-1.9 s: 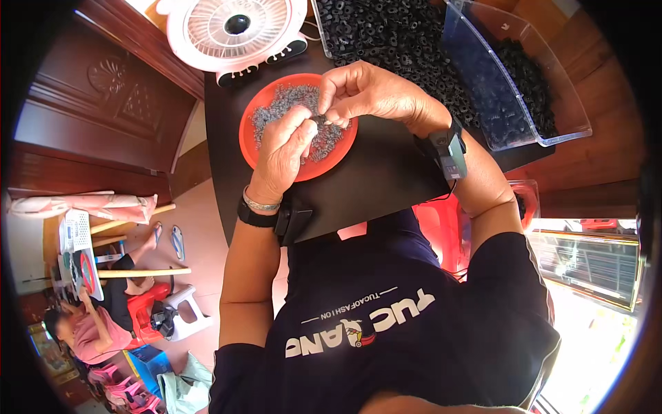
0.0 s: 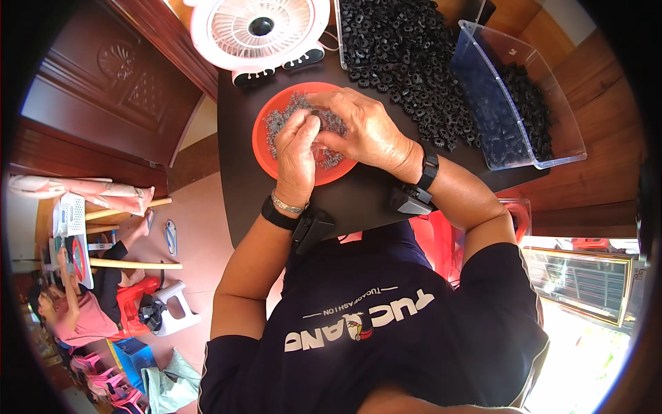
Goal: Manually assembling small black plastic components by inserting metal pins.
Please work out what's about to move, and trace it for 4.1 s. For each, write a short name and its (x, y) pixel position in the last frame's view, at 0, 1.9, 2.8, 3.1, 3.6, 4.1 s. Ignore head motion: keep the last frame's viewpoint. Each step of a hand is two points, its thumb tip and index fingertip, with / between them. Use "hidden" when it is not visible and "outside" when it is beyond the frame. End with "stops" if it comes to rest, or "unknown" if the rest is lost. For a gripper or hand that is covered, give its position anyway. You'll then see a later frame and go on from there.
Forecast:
left hand: (312, 115)/(323, 117) (239, 185)/(230, 176) (252, 193)/(243, 184) (259, 192)/(249, 185) (264, 189)/(252, 182) (261, 194)/(255, 187)
right hand: (321, 135)/(313, 103) (409, 167)/(411, 163) (415, 170)/(418, 167) (417, 170)/(419, 168) stops

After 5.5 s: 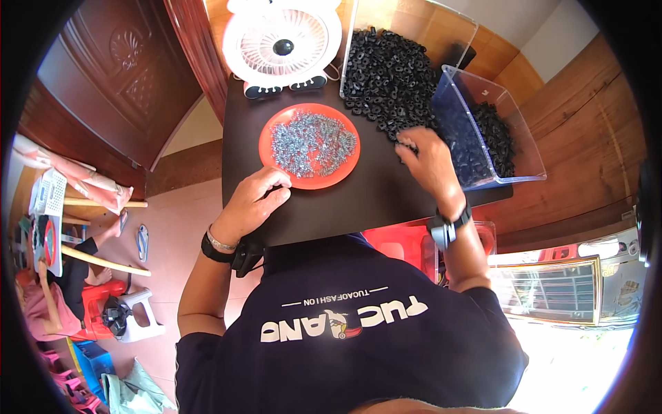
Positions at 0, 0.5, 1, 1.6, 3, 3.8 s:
small black plastic component: hidden hidden hidden hidden (303, 129) (290, 127)
left hand: (285, 194)/(286, 188) (300, 200)/(296, 195) (286, 197)/(287, 190) (316, 148)/(319, 154) (297, 128)/(306, 139) (284, 130)/(293, 138)
right hand: (402, 147)/(404, 137) (347, 91)/(345, 78) (379, 105)/(376, 103) (372, 100)/(370, 91) (312, 131)/(302, 119) (319, 132)/(321, 129)

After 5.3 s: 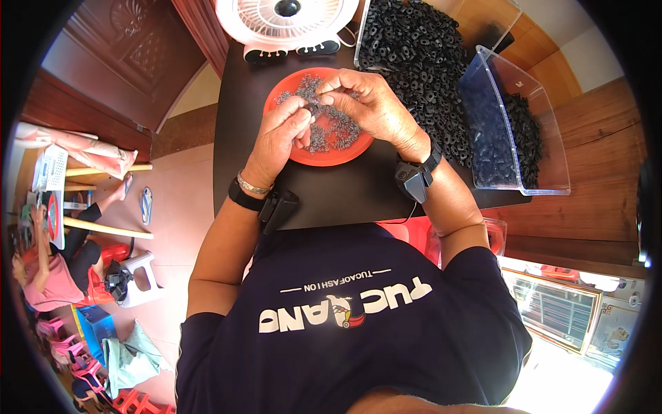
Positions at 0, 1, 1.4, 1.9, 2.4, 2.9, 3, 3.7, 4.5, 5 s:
small black plastic component: (312, 108) (294, 100) (296, 102) (299, 104) (304, 107) (296, 100) (294, 100) (304, 105) (303, 103) (310, 111)
left hand: (308, 110)/(311, 121) (287, 103)/(296, 114) (289, 105)/(296, 118) (292, 106)/(301, 117) (296, 109)/(303, 120) (286, 104)/(301, 113) (284, 104)/(299, 113) (294, 106)/(306, 117) (296, 106)/(304, 115) (307, 113)/(309, 120)
right hand: (325, 100)/(320, 96) (381, 74)/(379, 66) (386, 81)/(378, 74) (371, 80)/(364, 75) (380, 72)/(376, 66) (316, 107)/(309, 105) (315, 109)/(307, 107) (315, 112)/(306, 110) (325, 96)/(317, 90) (326, 105)/(319, 101)

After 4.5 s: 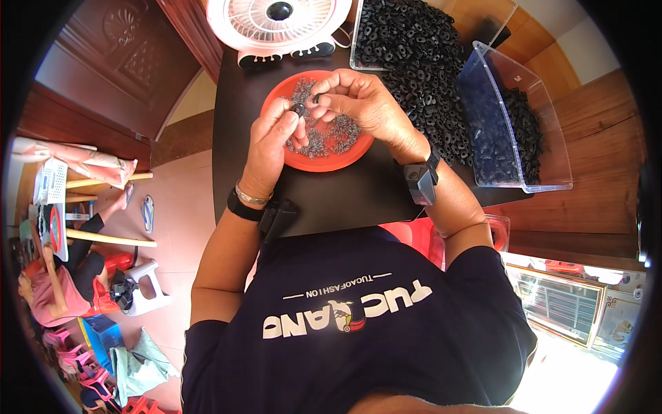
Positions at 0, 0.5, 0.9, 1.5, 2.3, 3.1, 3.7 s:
small black plastic component: (299, 109) (307, 116) (311, 121) (310, 121) (301, 113) (301, 115) (309, 121)
small black plastic component: (317, 98) (316, 112) (319, 117) (318, 119) hidden (313, 109) (316, 119)
left hand: (292, 112)/(301, 121) (304, 118)/(306, 126) (306, 120)/(310, 127) (307, 120)/(309, 129) (299, 116)/(300, 127) (292, 110)/(299, 125) (302, 116)/(307, 126)
right hand: (321, 100)/(312, 95) (322, 110)/(315, 105) (326, 116)/(321, 114) (326, 118)/(321, 115) (308, 115)/(303, 107) (321, 106)/(317, 103) (323, 118)/(319, 115)

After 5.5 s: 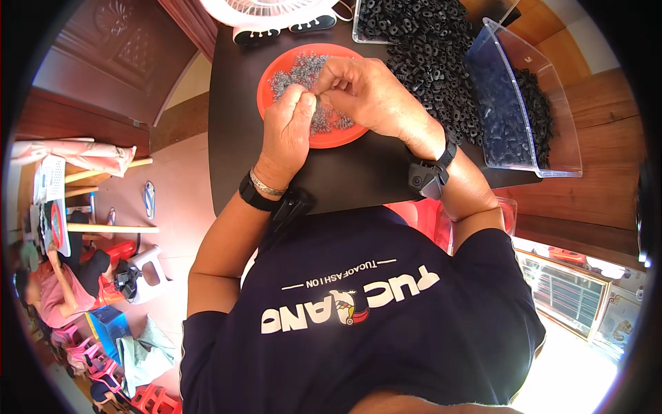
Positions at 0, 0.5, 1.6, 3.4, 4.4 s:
left hand: (310, 96)/(311, 108) (292, 86)/(307, 91) (292, 93)/(308, 93) unknown
right hand: (329, 96)/(326, 96) (304, 109)/(296, 89) (298, 113)/(292, 86) (413, 65)/(407, 57) (407, 58)/(404, 50)

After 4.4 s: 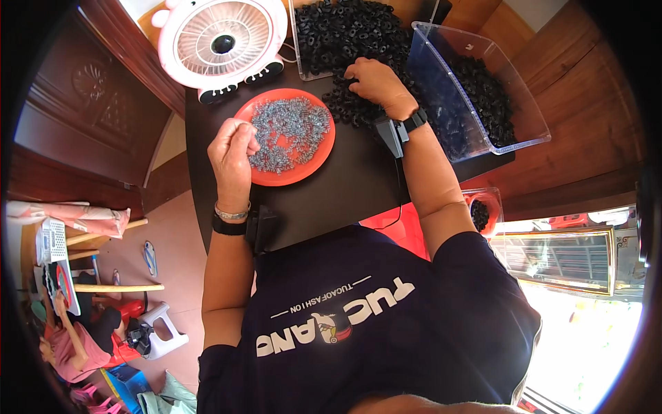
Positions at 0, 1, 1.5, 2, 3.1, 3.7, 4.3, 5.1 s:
small black plastic component: hidden (290, 114) (276, 126) (243, 120) (279, 127) (276, 126) (269, 123) (264, 129)
left hand: (246, 123)/(254, 133) (274, 128)/(278, 137) (272, 128)/(277, 137) (241, 122)/(250, 127) (273, 129)/(283, 133) (272, 129)/(276, 133) (262, 126)/(273, 129) (254, 121)/(262, 133)
right hand: (354, 83)/(351, 76) (295, 119)/(279, 113) (287, 127)/(284, 121) (288, 151)/(284, 145) (284, 108)/(281, 102) (284, 111)/(278, 106) (287, 109)/(281, 105) (275, 138)/(268, 131)

